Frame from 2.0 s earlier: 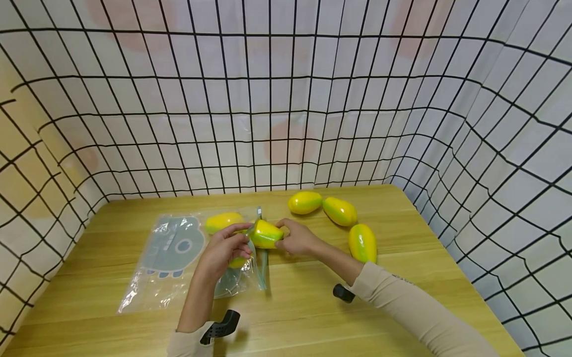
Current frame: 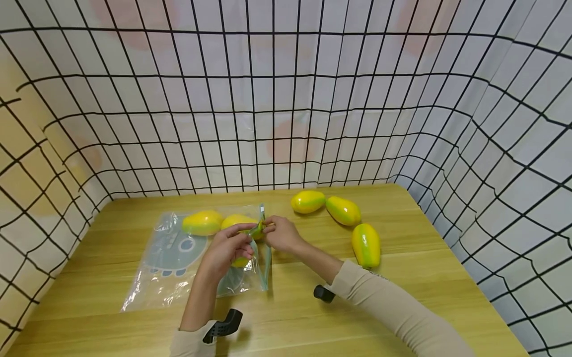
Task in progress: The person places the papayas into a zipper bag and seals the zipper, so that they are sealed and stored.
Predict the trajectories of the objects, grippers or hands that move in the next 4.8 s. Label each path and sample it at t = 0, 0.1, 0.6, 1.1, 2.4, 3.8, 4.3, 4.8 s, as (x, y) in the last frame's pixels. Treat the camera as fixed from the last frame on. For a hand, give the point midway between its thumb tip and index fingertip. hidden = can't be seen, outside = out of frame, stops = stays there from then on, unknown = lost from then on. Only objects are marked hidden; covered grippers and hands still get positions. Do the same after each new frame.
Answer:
right hand: (270, 232) (269, 232) (271, 230) (288, 223) (346, 221) (360, 237) (357, 238) (353, 236)

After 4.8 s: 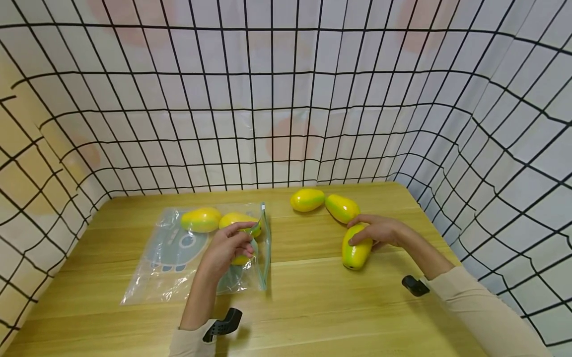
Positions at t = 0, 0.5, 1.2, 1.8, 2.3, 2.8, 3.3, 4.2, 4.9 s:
yellow-green papaya: (357, 246) (345, 241) (328, 235) (311, 228) (301, 228) (295, 232) (288, 232) (281, 238) (278, 239)
right hand: (352, 234) (341, 229) (325, 224) (309, 217) (301, 215) (295, 219) (289, 218) (282, 226) (279, 228)

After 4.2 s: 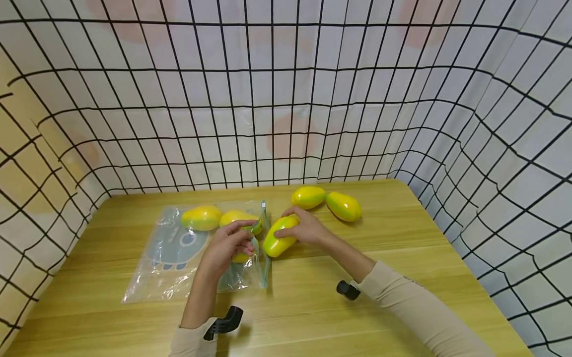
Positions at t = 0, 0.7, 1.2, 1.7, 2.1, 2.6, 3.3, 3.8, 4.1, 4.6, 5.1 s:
yellow-green papaya: (235, 255) (235, 255) (235, 255) (235, 255) (235, 255) (235, 255) (218, 243) (216, 239) stops
yellow-green papaya: (282, 236) (279, 238) (278, 239) (278, 239) (277, 238) (275, 239) (265, 242) (258, 247) (257, 248) (253, 252) (250, 254)
right hand: (283, 224) (280, 226) (284, 225) (285, 225) (286, 224) (286, 230) (278, 235) (275, 240) (274, 241) (270, 243) (272, 247)

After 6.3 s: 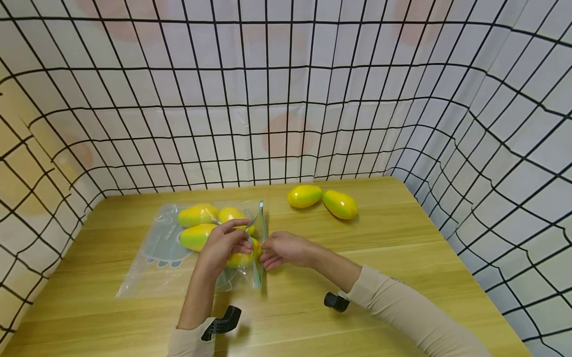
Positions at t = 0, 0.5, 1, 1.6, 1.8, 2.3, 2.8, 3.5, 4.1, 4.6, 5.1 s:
right hand: (267, 248) (265, 246) (265, 234) (279, 220) (283, 216) (292, 216) (309, 208) (339, 194) (346, 198) (346, 203) (345, 205)

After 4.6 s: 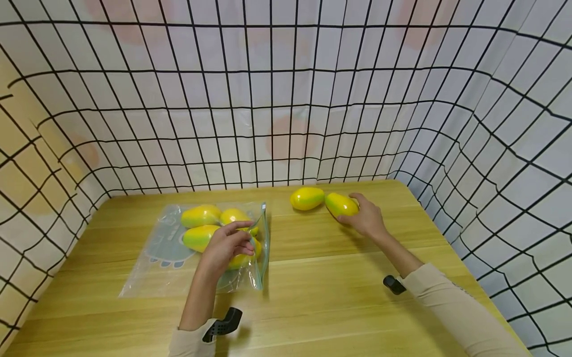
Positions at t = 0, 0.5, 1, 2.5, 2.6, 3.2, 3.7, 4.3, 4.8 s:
yellow-green papaya: (342, 207) (342, 208) (340, 209) (320, 219) (317, 220) (299, 229) (291, 234) (285, 235) (279, 235)
right hand: (349, 205) (348, 207) (348, 208) (328, 215) (324, 217) (307, 225) (300, 228) (293, 229) (287, 229)

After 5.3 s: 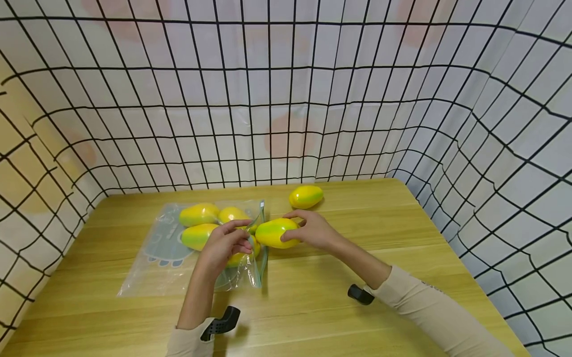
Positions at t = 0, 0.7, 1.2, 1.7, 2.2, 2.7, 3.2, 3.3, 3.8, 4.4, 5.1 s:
yellow-green papaya: (240, 252) (240, 252) (236, 252) (233, 252) (226, 250) hidden hidden hidden hidden hidden (219, 247)
yellow-green papaya: (278, 233) (277, 236) (274, 236) (270, 235) (264, 241) (264, 242) (264, 243) (265, 244) (265, 244) (263, 245) (257, 248)
right hand: (285, 227) (285, 231) (281, 231) (278, 230) (271, 236) (271, 236) (271, 238) (272, 239) stops

